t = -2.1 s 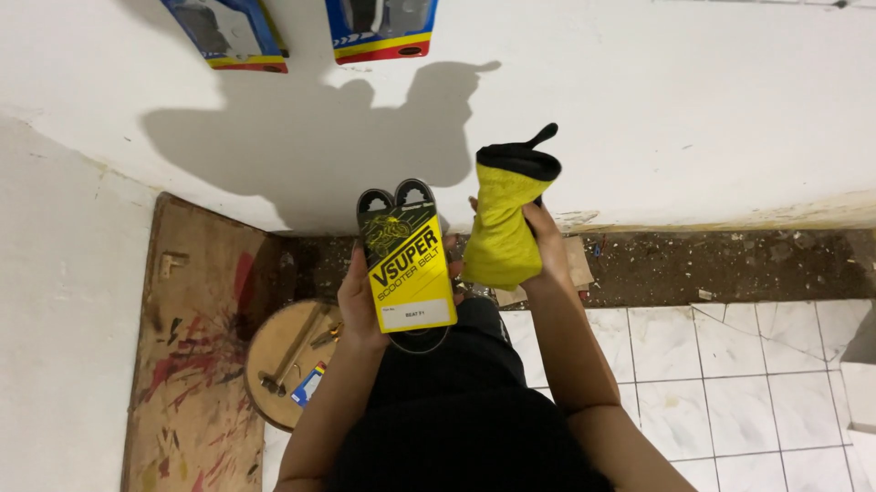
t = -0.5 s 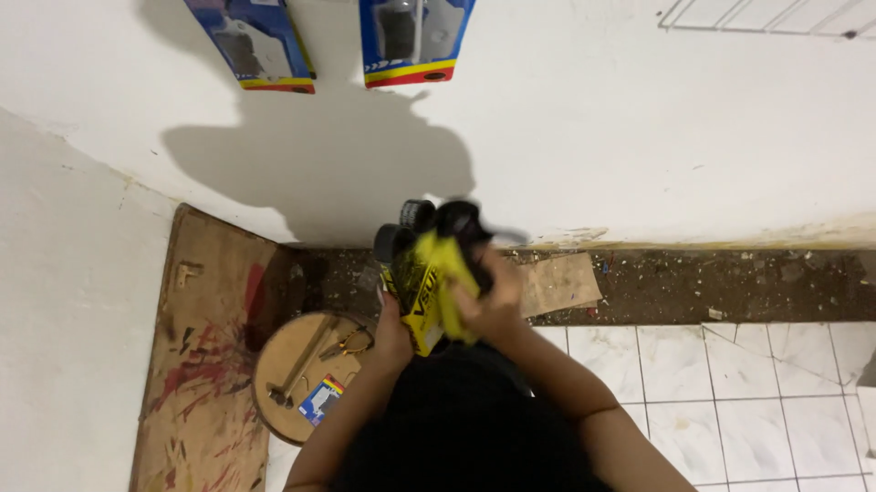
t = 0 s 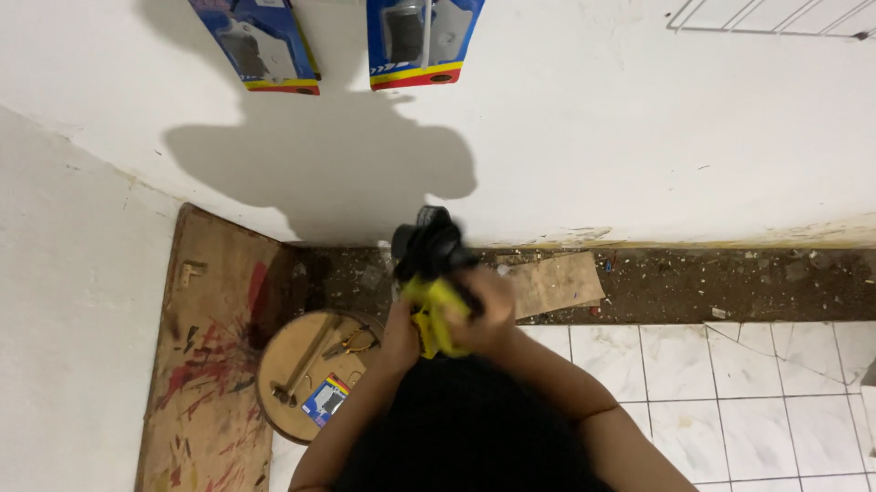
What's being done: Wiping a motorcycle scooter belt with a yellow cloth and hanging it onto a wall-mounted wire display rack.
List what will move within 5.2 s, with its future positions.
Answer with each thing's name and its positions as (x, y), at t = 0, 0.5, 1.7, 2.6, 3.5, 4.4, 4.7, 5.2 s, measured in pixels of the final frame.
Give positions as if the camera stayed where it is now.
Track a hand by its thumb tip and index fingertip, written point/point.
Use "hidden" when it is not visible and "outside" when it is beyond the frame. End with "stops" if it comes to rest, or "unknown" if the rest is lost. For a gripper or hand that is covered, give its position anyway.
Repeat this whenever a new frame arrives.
scooter belt in yellow sleeve: (418, 280) (416, 292) (437, 297) (444, 299) (440, 293) (418, 280) (407, 256) (410, 256)
yellow and black cloth: (441, 287) (449, 268) (485, 250) (492, 244) (497, 245) (457, 282) (431, 305) (430, 305)
left hand: (388, 315)/(392, 288) (410, 306)/(415, 286) (424, 307)/(420, 276) (429, 301)/(430, 270) (422, 290)/(420, 272) (404, 291)/(410, 267) (369, 255)/(382, 252) (372, 255)/(385, 245)
right hand: (436, 292)/(449, 274) (442, 275)/(462, 258) (459, 258)/(473, 218) (484, 243)/(516, 202) (478, 251)/(491, 209) (442, 289)/(443, 253) (431, 321)/(428, 284) (430, 312)/(425, 283)

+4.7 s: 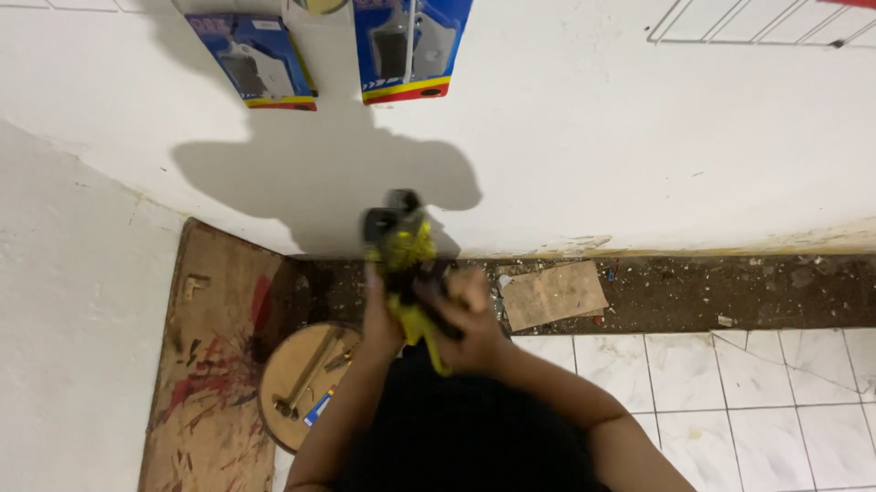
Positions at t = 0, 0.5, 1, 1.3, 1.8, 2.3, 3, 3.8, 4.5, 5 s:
scooter belt in yellow sleeve: (402, 262) (406, 263) (407, 275) (380, 263) (365, 265) (374, 273) (363, 273) (399, 276) (428, 298) (416, 262)
yellow and black cloth: (424, 307) (424, 308) (447, 289) (423, 339) (434, 316) (455, 293) (435, 324) (418, 329) (458, 266) (421, 310)
left hand: (365, 261)/(379, 260) (368, 262)/(382, 253) (348, 281)/(382, 271) (320, 270)/(349, 253) (307, 273)/(359, 236) (306, 275)/(364, 238) (301, 279)/(347, 241) (351, 290)/(371, 281) (404, 321)/(411, 289) (408, 311)/(413, 287)
right hand: (424, 323)/(421, 287) (424, 315)/(418, 287) (434, 298)/(428, 268) (425, 357)/(413, 329) (428, 331)/(418, 302) (434, 304)/(430, 276) (428, 342)/(420, 313) (418, 360)/(410, 321) (440, 272)/(443, 246) (418, 310)/(417, 279)

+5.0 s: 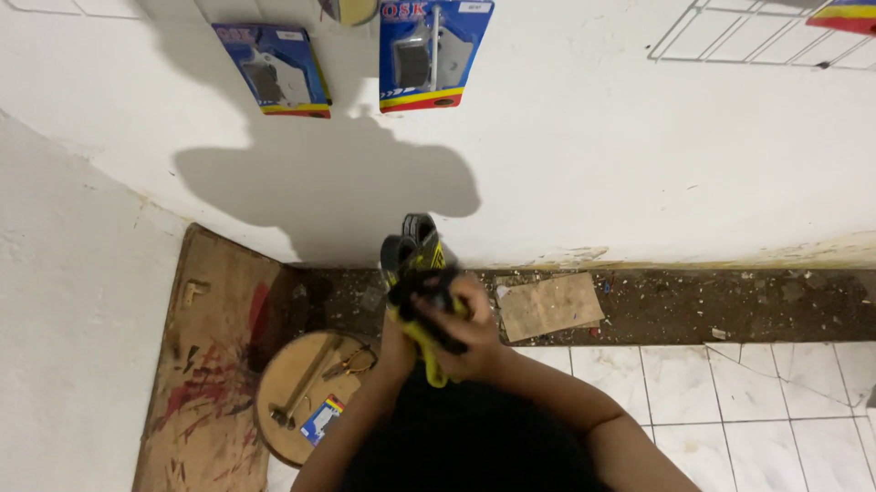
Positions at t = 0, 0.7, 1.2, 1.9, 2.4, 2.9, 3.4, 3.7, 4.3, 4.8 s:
scooter belt in yellow sleeve: (418, 267) (431, 298) (439, 303) (406, 289) (413, 296) (427, 306) (440, 315) (406, 283) (400, 284) (410, 281)
yellow and black cloth: (427, 314) (466, 261) (485, 238) (443, 347) (441, 367) (474, 328) (485, 287) (458, 331) (448, 334) (433, 339)
left hand: (409, 315)/(415, 292) (416, 307)/(418, 293) (402, 300)/(427, 289) (397, 277)/(383, 241) (402, 280)/(396, 245) (416, 286)/(411, 250) (426, 293)/(417, 250) (388, 274)/(379, 265) (348, 278)/(395, 276) (391, 280)/(402, 262)
right hand: (424, 314)/(423, 283) (457, 254)/(457, 237) (478, 230)/(483, 215) (444, 366)/(431, 331) (453, 391)/(422, 367) (465, 359)/(436, 324) (477, 305)/(461, 274) (462, 355)/(444, 317) (448, 359)/(432, 329) (429, 372)/(420, 334)

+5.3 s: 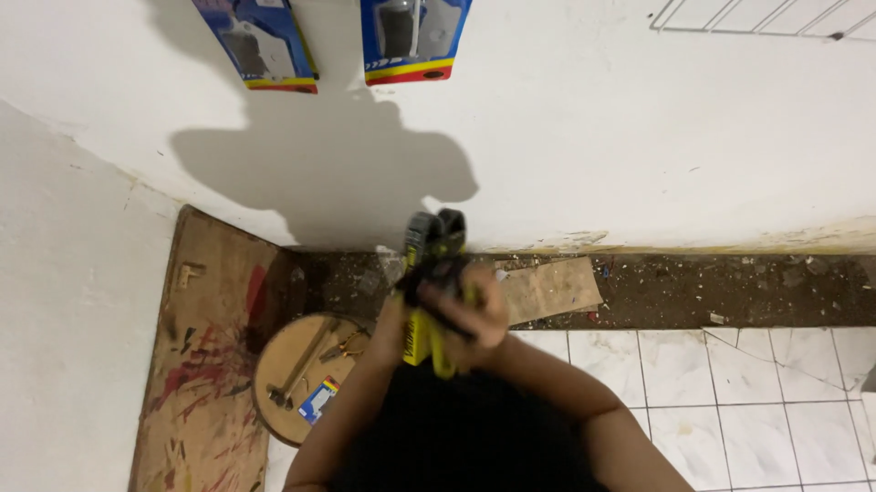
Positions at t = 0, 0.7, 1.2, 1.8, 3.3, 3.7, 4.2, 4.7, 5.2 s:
scooter belt in yellow sleeve: (427, 267) (415, 291) (414, 294) (383, 260) (406, 260) (255, 197) outside outside outside
yellow and black cloth: (441, 307) (443, 268) (445, 273) (407, 316) (461, 253) (461, 281) (468, 268) stops
left hand: (405, 301)/(430, 296) (385, 289)/(411, 295) (380, 294)/(398, 287) (360, 276)/(369, 258) (383, 244)/(360, 234) (224, 196)/(224, 179) outside outside outside
right hand: (427, 325)/(407, 290) (433, 283)/(435, 246) (434, 280)/(432, 250) (405, 338)/(397, 304) (447, 261)/(446, 228) (454, 287)/(444, 263) (465, 273)/(459, 251) stops

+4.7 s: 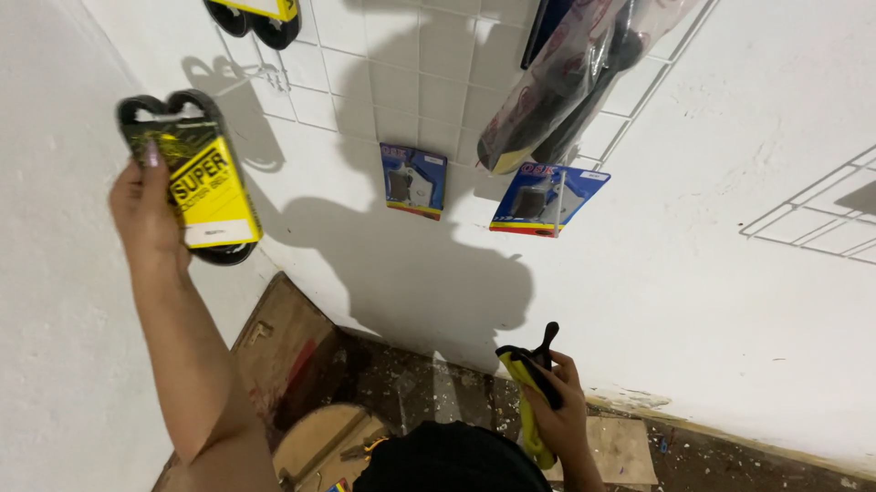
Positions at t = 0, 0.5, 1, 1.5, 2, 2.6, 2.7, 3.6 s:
scooter belt in yellow sleeve: (196, 179) (267, 117) (283, 120) stops
yellow and black cloth: (530, 387) (530, 386) (538, 391) (537, 393) (541, 405) (539, 410) (537, 409) (567, 420)
blue brake pad pack: hidden hidden hidden outside outside outside outside (529, 370)
left hand: (151, 153)/(172, 153) (234, 106)/(246, 105) (60, 2)/outside outside outside outside (215, 2)/outside (514, 417)/(499, 379)
right hand: (523, 389)/(524, 367) (524, 388)/(526, 368) (534, 393)/(534, 372) (530, 400)/(531, 379) (534, 408)/(534, 387) (533, 411)/(532, 389) (531, 409)/(530, 386) (553, 385)/(553, 371)

